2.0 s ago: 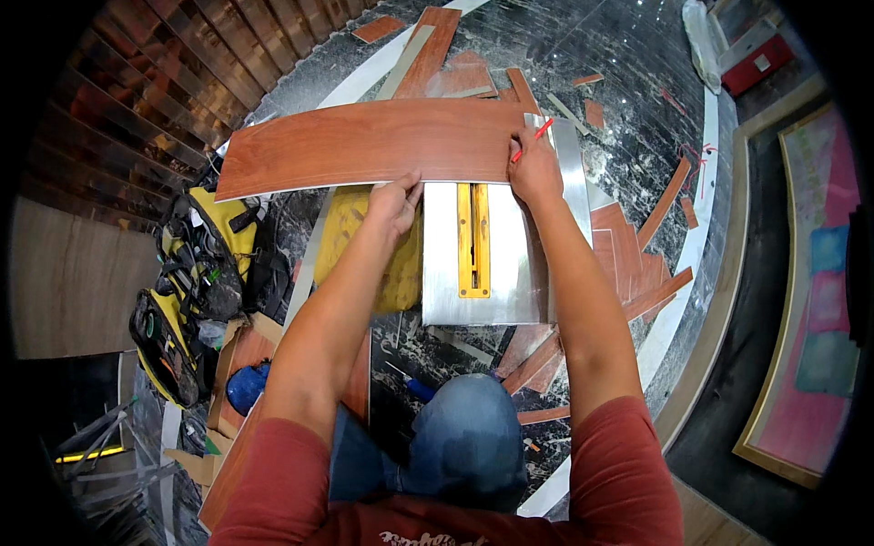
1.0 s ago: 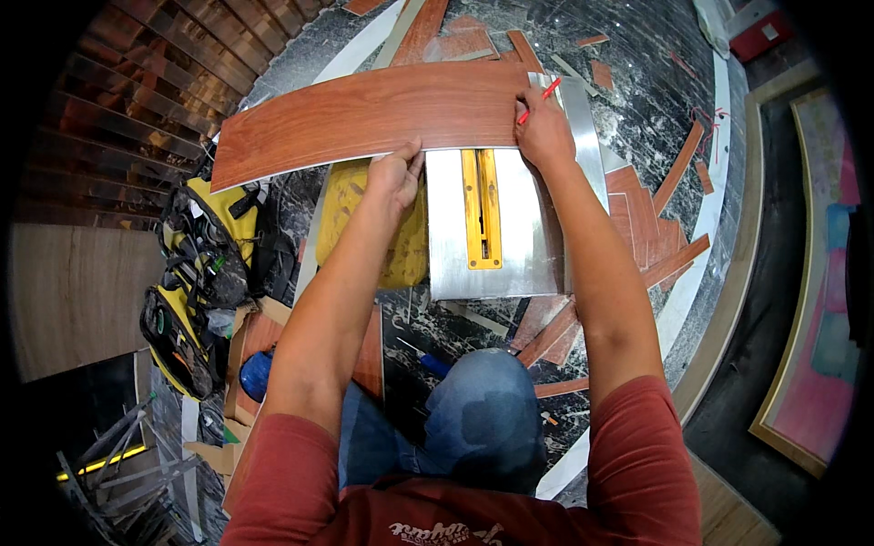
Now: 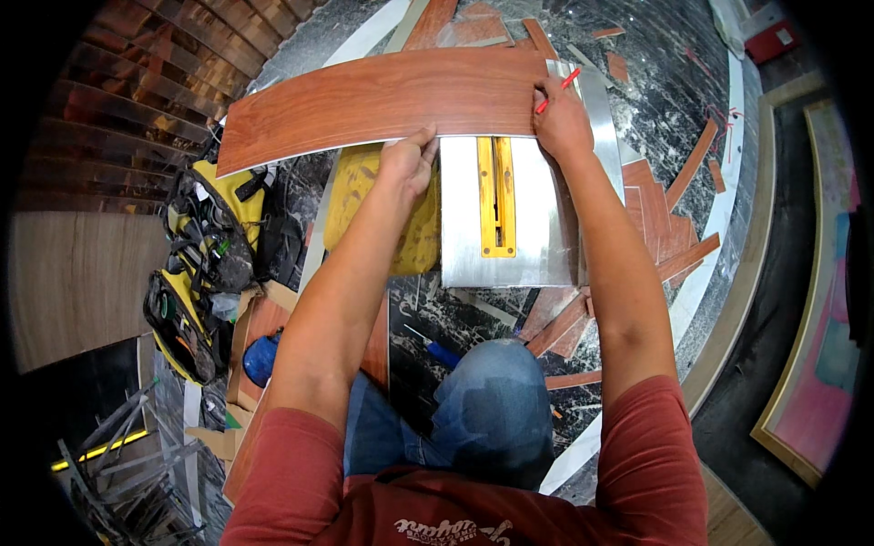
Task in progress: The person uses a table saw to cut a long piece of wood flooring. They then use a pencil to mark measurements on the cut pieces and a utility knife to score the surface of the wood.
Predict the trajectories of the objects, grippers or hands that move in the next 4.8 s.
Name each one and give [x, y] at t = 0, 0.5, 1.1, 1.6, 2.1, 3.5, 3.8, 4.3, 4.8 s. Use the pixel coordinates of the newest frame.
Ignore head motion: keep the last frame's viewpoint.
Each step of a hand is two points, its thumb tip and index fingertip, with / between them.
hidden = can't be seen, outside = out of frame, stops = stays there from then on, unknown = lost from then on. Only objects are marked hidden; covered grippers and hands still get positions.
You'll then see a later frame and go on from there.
shorter red-brown flooring plank: [366, 100] [363, 103] [363, 104] [361, 107] [360, 110] [360, 128] [359, 132] [360, 138] [361, 144]
red pencil: [557, 90] [557, 92] [559, 92] [557, 94] [560, 99] [565, 120] [565, 125] [567, 133] [566, 139]
left hand: [431, 126]/[419, 118] [431, 126]/[421, 119] [432, 128]/[420, 120] [431, 129]/[423, 124] [432, 134]/[424, 128] [432, 156]/[422, 145] [434, 162]/[422, 151] [434, 170]/[422, 159] [434, 178]/[421, 165]
right hand: [538, 91]/[541, 85] [538, 94]/[542, 88] [540, 93]/[543, 87] [540, 97]/[543, 92] [541, 101]/[543, 97] [546, 122]/[547, 115] [546, 128]/[548, 118] [547, 134]/[551, 123] [549, 141]/[551, 129]

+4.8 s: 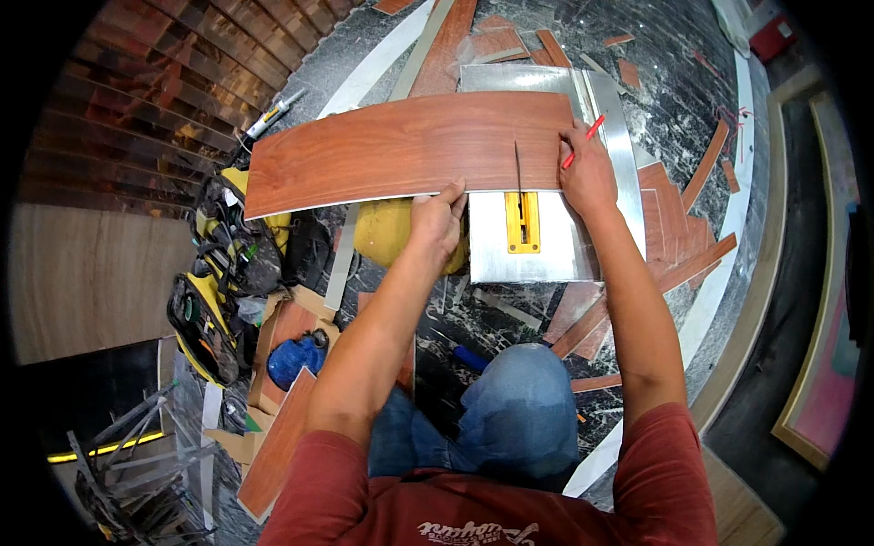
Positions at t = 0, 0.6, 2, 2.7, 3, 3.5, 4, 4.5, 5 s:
shorter red-brown flooring plank: [391, 149] [391, 158] [383, 178] [384, 187] [384, 191] [383, 195] stops
small red-brown flooring offcut: hidden [544, 149] [547, 170] [550, 180] [549, 184] [549, 189] stops
red pencil: [583, 142] [585, 149] [590, 171] [592, 183] [592, 187] [593, 191] [593, 195] stops
left hand: [461, 181]/[447, 170] [460, 189]/[449, 179] [462, 213]/[449, 200] [461, 225]/[449, 212] [461, 230]/[449, 215] [461, 234]/[449, 220] [462, 238]/[450, 224] stops
right hand: [567, 144]/[569, 133] [568, 154]/[569, 141] [573, 175]/[574, 160] [573, 189]/[576, 175] [574, 191]/[575, 176] [574, 195]/[576, 181] [574, 198]/[575, 184] stops

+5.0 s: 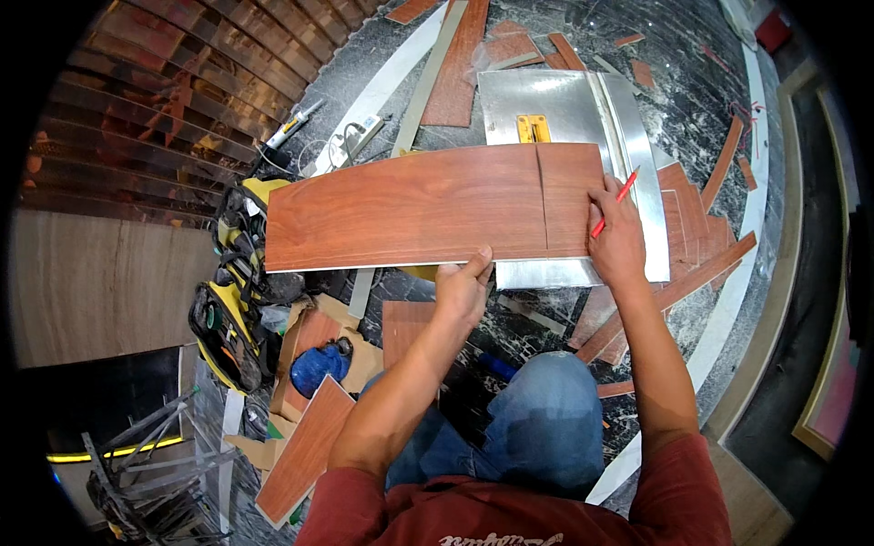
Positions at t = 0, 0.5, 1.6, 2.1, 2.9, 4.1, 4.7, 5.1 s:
shorter red-brown flooring plank: [408, 209] [408, 210] [410, 212] [395, 258] [211, 439] [376, 539] [369, 514] [347, 501]
small red-brown flooring offcut: [572, 199] [572, 200] [572, 203] [592, 248] hidden hidden hidden hidden
red pencil: [615, 203] [615, 204] [616, 207] [651, 256] hidden hidden hidden hidden
long red-brown flooring plank: [305, 449] [305, 449] [305, 449] [305, 449] [305, 449] [305, 449] [305, 449] [311, 430]
left hand: [486, 249]/[476, 236] [486, 251]/[475, 236] [487, 253]/[476, 241] [456, 315]/[440, 289] [292, 475]/[277, 460] [367, 534]/[365, 535] [370, 523]/[374, 521] [349, 481]/[354, 479]
right hand: [597, 207]/[598, 191] [598, 208]/[599, 193] [599, 212]/[600, 197] [628, 257]/[642, 239] [577, 55]/[579, 50] [405, 384]/[405, 370] [427, 360]/[435, 343] [395, 372]/[400, 359]

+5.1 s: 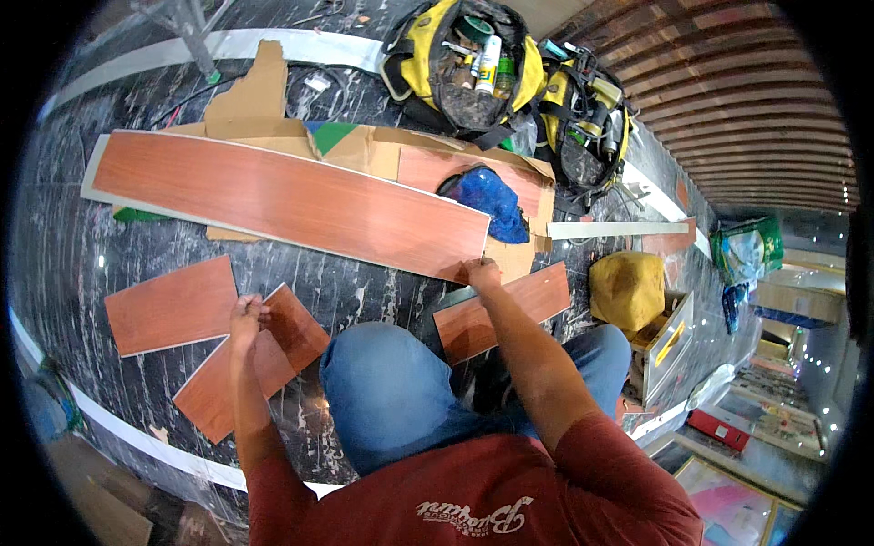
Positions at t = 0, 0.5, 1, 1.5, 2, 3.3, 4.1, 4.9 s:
shorter red-brown flooring plank: [173, 306] [141, 342] [141, 342] hidden hidden hidden hidden hidden
red pencil: hidden hidden [644, 338] hidden hidden hidden [659, 303] [646, 288]
long red-brown flooring plank: [287, 199] [245, 262] [315, 214] [385, 151] [449, 113] [399, 173] [529, 168] [537, 167]
steel table saw with yellow insert: [668, 345] [668, 345] [668, 345] [668, 345] [655, 326] [594, 308] [644, 327] [644, 327]
left hand: [256, 297]/[259, 300] [188, 269]/[193, 259] [221, 229]/[225, 214] [350, 165]/[353, 154] [503, 129]/[497, 120] [557, 179]/[539, 164] [549, 146]/[543, 141] [554, 147]/[545, 143]
right hand: [461, 267]/[472, 264] [431, 328]/[434, 335] [641, 322]/[642, 320] [616, 340]/[600, 338] [617, 337]/[607, 329] [646, 263]/[645, 266] [651, 311]/[657, 305] [640, 290]/[643, 289]

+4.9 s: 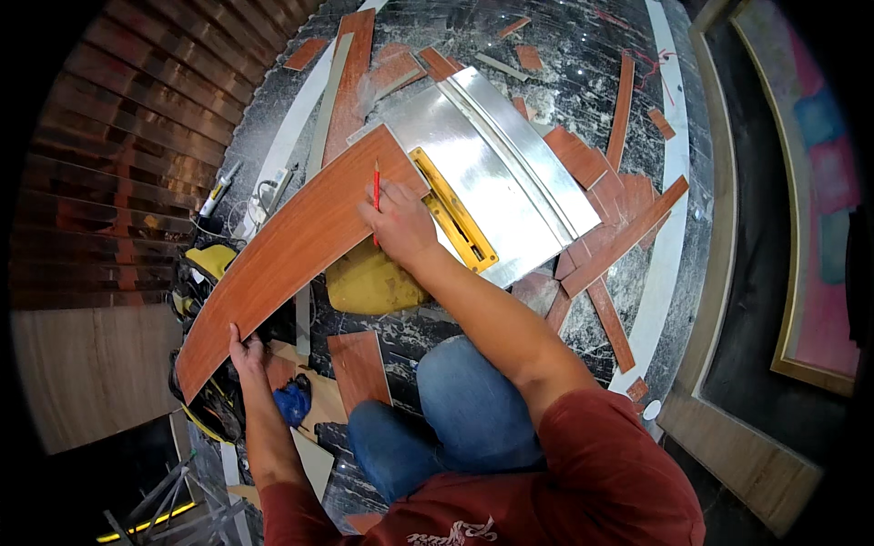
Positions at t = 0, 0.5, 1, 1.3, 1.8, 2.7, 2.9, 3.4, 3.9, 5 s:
red pencil: [377, 194] [382, 195] [381, 196] [383, 197] [383, 199] [386, 204] [387, 205] [390, 210] [392, 214] [396, 225]
long red-brown flooring plank: [289, 248] [295, 241] [295, 243] [298, 242] [297, 244] [301, 249] [302, 250] [307, 257] [309, 261] [310, 270]
left hand: [229, 323]/[233, 318] [231, 324]/[235, 320] [231, 327]/[235, 323] [232, 328]/[236, 323] [232, 331]/[236, 326] [233, 336]/[238, 330] [234, 338]/[238, 331] [237, 342]/[242, 335] [239, 346]/[243, 339] [242, 355]/[247, 348]
right hand: [376, 216]/[374, 208] [380, 217]/[377, 208] [379, 218]/[377, 210] [380, 219]/[377, 211] [381, 220]/[378, 212] [383, 225]/[381, 217] [384, 227]/[382, 218] [387, 233]/[385, 224] [391, 236]/[388, 228] [394, 247]/[393, 239]

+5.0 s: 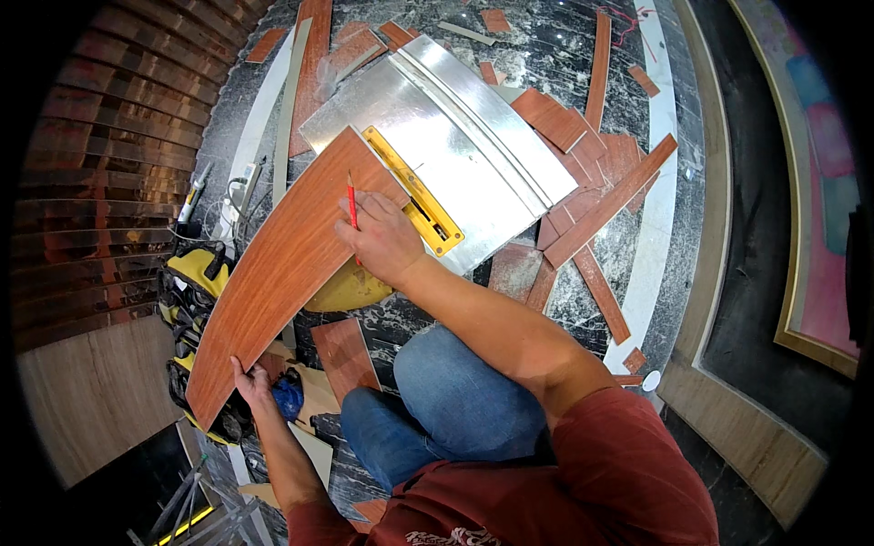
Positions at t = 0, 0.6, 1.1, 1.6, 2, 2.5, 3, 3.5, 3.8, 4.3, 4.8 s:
red pencil: [352, 212] [357, 218] [359, 222] [361, 224] [363, 231] [366, 239] [371, 243] [375, 249] [376, 252] [379, 255] [381, 257]
long red-brown flooring plank: [280, 266] [283, 271] [284, 274] [286, 275] [289, 278] [291, 283] [293, 286] [295, 289] stops
left hand: [231, 357]/[235, 349] [233, 361]/[237, 353] [235, 362]/[240, 354] [236, 363]/[241, 355] [237, 365]/[243, 356] [240, 369]/[245, 360] [242, 371]/[247, 363] [243, 375]/[249, 365] stops
right hand: [353, 235]/[351, 227] [357, 241]/[353, 231] [360, 246]/[355, 234] [361, 248]/[358, 237] [363, 253]/[358, 240] [366, 259]/[361, 248] [369, 267]/[365, 254] [374, 271]/[367, 258] [374, 273]/[368, 262] [378, 276]/[370, 264] [379, 279]/[372, 267]

